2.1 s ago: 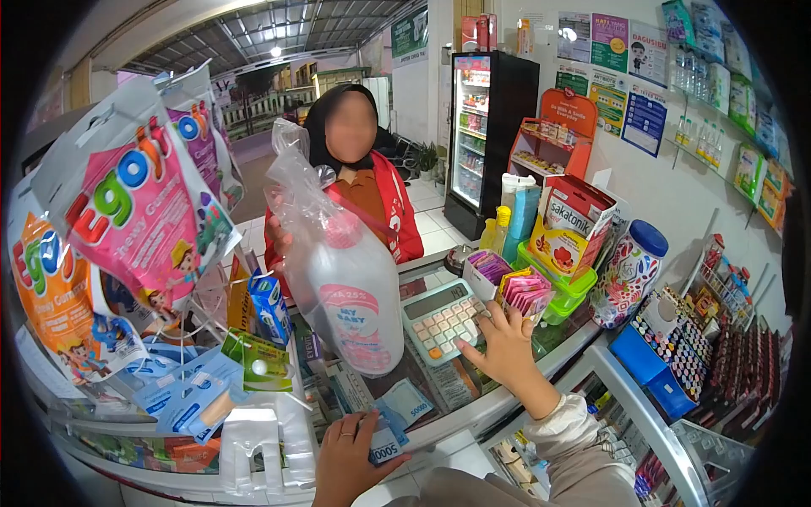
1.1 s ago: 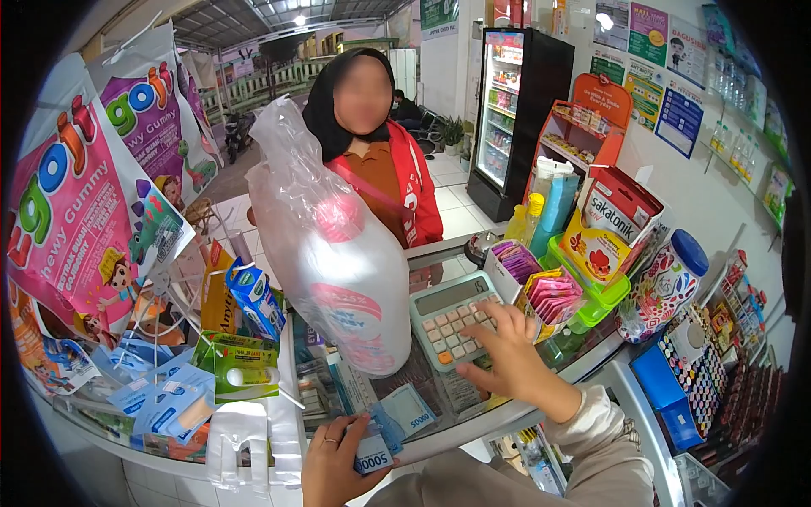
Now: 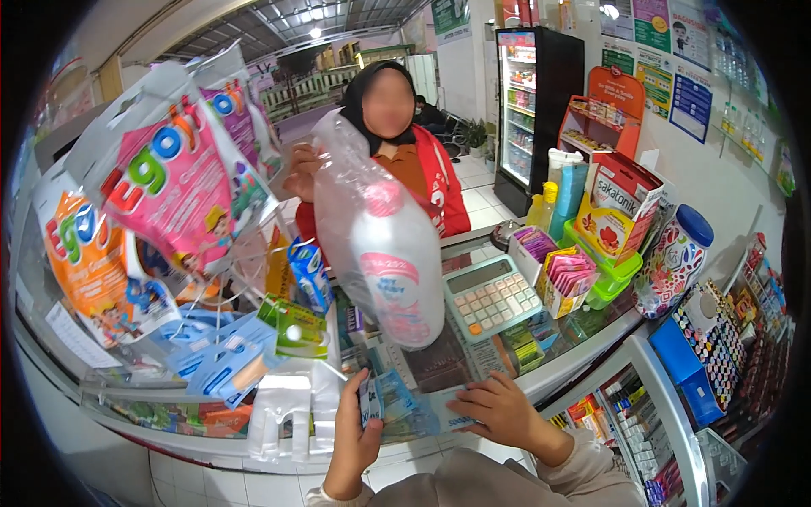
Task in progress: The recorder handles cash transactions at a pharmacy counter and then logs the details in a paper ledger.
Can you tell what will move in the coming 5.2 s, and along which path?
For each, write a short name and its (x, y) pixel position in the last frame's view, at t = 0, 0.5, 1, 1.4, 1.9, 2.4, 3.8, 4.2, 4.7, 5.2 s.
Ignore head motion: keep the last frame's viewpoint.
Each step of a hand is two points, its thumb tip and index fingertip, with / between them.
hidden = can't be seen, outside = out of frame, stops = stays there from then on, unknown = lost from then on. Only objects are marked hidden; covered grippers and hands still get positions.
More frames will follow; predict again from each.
blue 50000 rupiah banknotes: (373, 402) (364, 413) (484, 426) (550, 420) hidden hidden hidden hidden hidden hidden
left hand: (390, 413)/(364, 373) (370, 404)/(357, 364) (452, 414)/(447, 371) (444, 437)/(434, 409) outside unknown
right hand: (459, 430)/(453, 404) (516, 407)/(510, 398) (485, 437)/(487, 430) (527, 413)/(521, 407) unknown

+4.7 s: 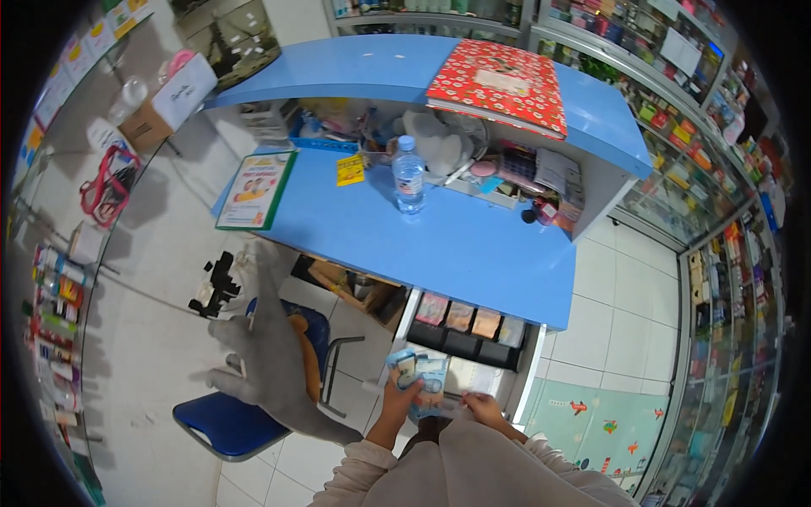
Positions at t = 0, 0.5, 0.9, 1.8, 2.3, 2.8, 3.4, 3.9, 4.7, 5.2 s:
blue 50000 rupiah banknotes: (421, 378) (460, 347) (433, 322) (438, 314) (438, 314) (438, 314) (438, 314) hidden hidden hidden
orange banknotes: (487, 322) (487, 322) (487, 322) (486, 320) (489, 327) (451, 418) (453, 390) (636, 371) (667, 186) (710, 168)
grey banknote: (512, 331) (512, 331) (512, 331) (512, 331) (512, 331) (513, 334) (559, 350) (652, 394) hidden hidden
left hand: (422, 378)/(417, 370) (440, 341)/(454, 346) (423, 338)/(423, 345) (409, 353)/(413, 357) (457, 351)/(466, 361) (436, 426)/(436, 431) (437, 397)/(444, 397) (608, 363)/(609, 362) (653, 193)/(656, 193) (697, 174)/(698, 176)
right hand: (456, 397)/(454, 400) (459, 353)/(459, 361) (429, 329)/(431, 331) (470, 345)/(471, 334) (479, 361)/(479, 361) (504, 346)/(505, 341) (557, 359)/(562, 360) (642, 385)/(643, 379) (762, 309)/(759, 304) (783, 232)/(779, 225)

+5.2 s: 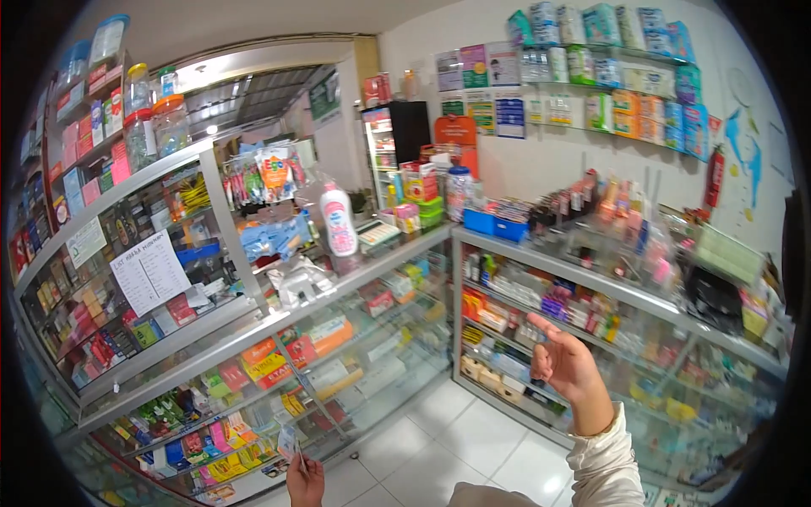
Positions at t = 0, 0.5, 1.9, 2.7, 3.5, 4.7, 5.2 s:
orange banknotes: (289, 442) (249, 389) (378, 236) (245, 331) (228, 321) stops
grey banknote: hidden hidden (388, 224) (238, 314) hidden hidden hidden
left hand: (295, 453)/(301, 453) (273, 394)/(276, 395) (370, 243)/(371, 234) (250, 328)/(250, 334) (287, 315)/(272, 316) (429, 240)/(422, 225) (432, 243)/(425, 232)
right hand: (554, 330)/(530, 318) (434, 245)/(425, 246) (420, 217)/(415, 209) (418, 209)/(412, 202) (417, 217)/(410, 212) (422, 209)/(419, 206) (428, 203)/(424, 200)

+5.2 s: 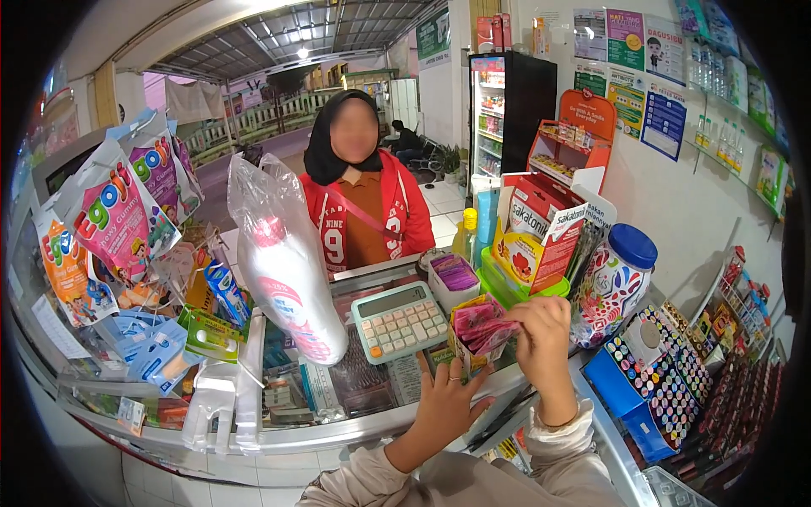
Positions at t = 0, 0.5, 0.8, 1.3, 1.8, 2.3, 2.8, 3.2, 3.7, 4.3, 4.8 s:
stack of pink sachets: (484, 327) (399, 392) (360, 395) (362, 397) (358, 401) (312, 410) (293, 411) (285, 415) (296, 417) (348, 382) (353, 385)
left hand: (491, 398)/(489, 365) (391, 413)/(427, 379) (338, 389)/(364, 366) (356, 391)/(360, 371) (349, 401)/(345, 386) (302, 402)/(304, 391) (278, 401)/(287, 390) (267, 399)/(280, 384) (273, 393)/(288, 385) (351, 404)/(342, 383) (365, 415)/(359, 396)
right hand: (521, 322)/(514, 318) (432, 424)/(427, 418) (394, 430)/(378, 421) (396, 430)/(379, 408) (379, 395)/(380, 366) (329, 406)/(332, 395) (346, 398)/(359, 389) (364, 392)/(379, 385) (366, 389)/(378, 383) (369, 384)/(384, 370) (489, 364)/(500, 350)

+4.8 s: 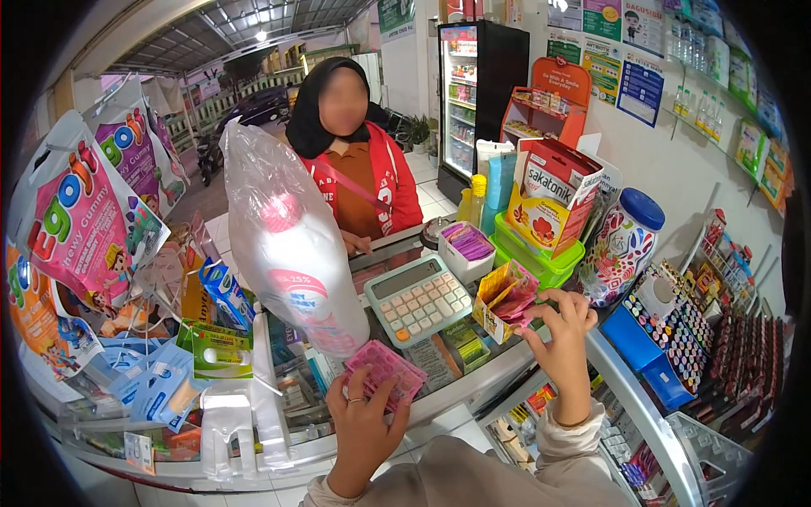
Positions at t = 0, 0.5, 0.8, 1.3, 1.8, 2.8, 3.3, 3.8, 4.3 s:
yellow sachets: (498, 283) (498, 282) (497, 285) (503, 271) (401, 365) (405, 365) stops
a few pink sachets: hidden hidden hidden hidden (518, 306) (513, 301) (513, 297) (514, 291) (397, 363)
left hand: (403, 404)/(394, 385) (402, 404)/(393, 384) (400, 405)/(391, 384) (397, 402)/(385, 381) (410, 410)/(402, 379) (412, 408)/(406, 382) (413, 408)/(405, 382) (412, 409)/(404, 383) (371, 409)/(352, 393)
right hand: (525, 331)/(535, 316) (511, 289)/(503, 271) (516, 280)/(515, 281) (518, 279)/(511, 270) (449, 390)/(434, 377) (532, 298)/(525, 297) (533, 285)/(526, 281) (549, 264)/(541, 254) (431, 390)/(431, 382)

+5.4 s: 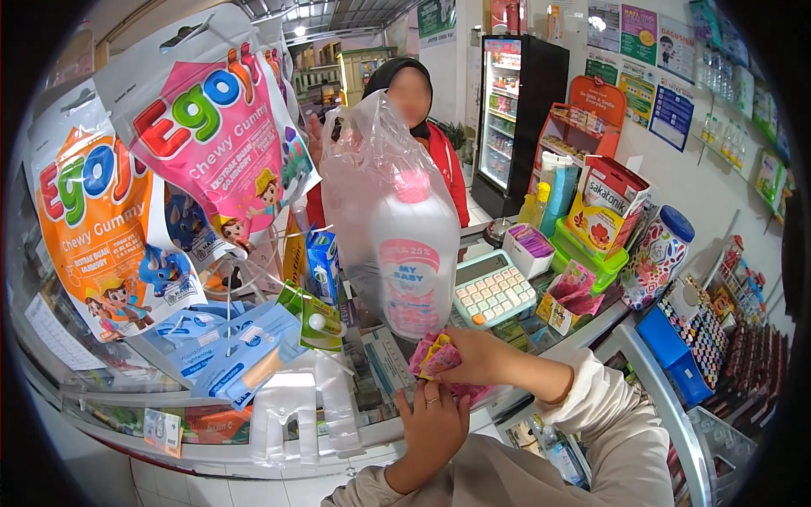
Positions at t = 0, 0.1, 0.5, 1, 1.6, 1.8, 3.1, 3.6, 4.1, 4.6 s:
stack of pink sachets: (440, 364) (440, 363) (473, 359) (539, 96) (390, 104) (363, 119) hidden hidden hidden hidden
yellow sachets: (436, 351) (438, 354) (468, 359) (552, 129) (376, 107) (363, 114) hidden hidden hidden hidden
a few pink sachets: (442, 360) (445, 362) (481, 366) (572, 103) (396, 101) (372, 118) hidden hidden hidden hidden
My Baby powder bottle in clear plastic bag: (412, 253) (412, 253) (412, 253) (400, 249) (417, 245) (398, 246) (422, 236) (402, 238) (397, 227) (397, 227)
left hand: (465, 399)/(442, 386) (465, 401)/(442, 384) (452, 400)/(444, 389) (399, 153)/(344, 123) (427, 147)/(426, 136) (410, 140)/(409, 130) (415, 108)/(405, 107) (457, 394)/(436, 350) (267, 458)/(264, 447) (267, 450)/(271, 444)
right hand: (437, 378)/(440, 343) (446, 378)/(448, 338) (480, 372)/(474, 340) (572, 71)/(534, 61) (377, 82)/(364, 86) (366, 130)/(360, 132) (416, 247)/(455, 187) (394, 292)/(428, 231) (545, 321)/(573, 294) (555, 307)/(564, 296)

